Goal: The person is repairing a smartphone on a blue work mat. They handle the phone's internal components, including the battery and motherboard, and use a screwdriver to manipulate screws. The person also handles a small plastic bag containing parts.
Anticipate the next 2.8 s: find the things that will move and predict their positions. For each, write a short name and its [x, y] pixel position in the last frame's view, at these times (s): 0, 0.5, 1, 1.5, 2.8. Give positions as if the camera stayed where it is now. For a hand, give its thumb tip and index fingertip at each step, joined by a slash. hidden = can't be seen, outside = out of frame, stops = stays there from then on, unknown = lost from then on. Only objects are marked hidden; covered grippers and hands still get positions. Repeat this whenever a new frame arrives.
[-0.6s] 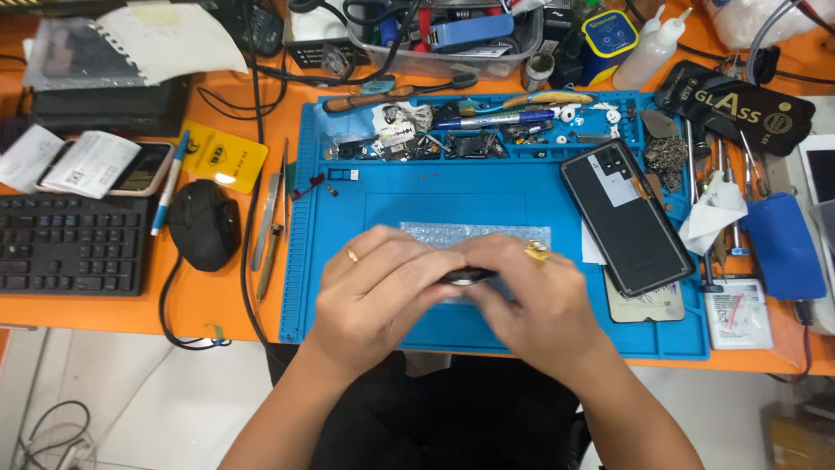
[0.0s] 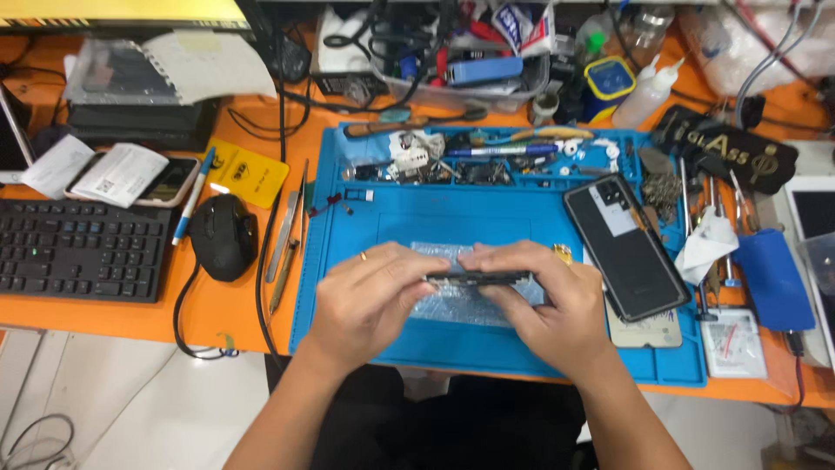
opened black smartphone with exposed battery: [478, 278] [484, 272] [477, 295] [468, 291] [478, 288]
left hand: [437, 278]/[449, 266] [444, 274]/[459, 258] [465, 300]/[459, 281] [455, 296]/[451, 279] [440, 267]/[450, 263]
right hand: [479, 277]/[485, 264] [493, 274]/[500, 261] [470, 299]/[471, 276] [484, 306]/[463, 268] [472, 270]/[485, 233]

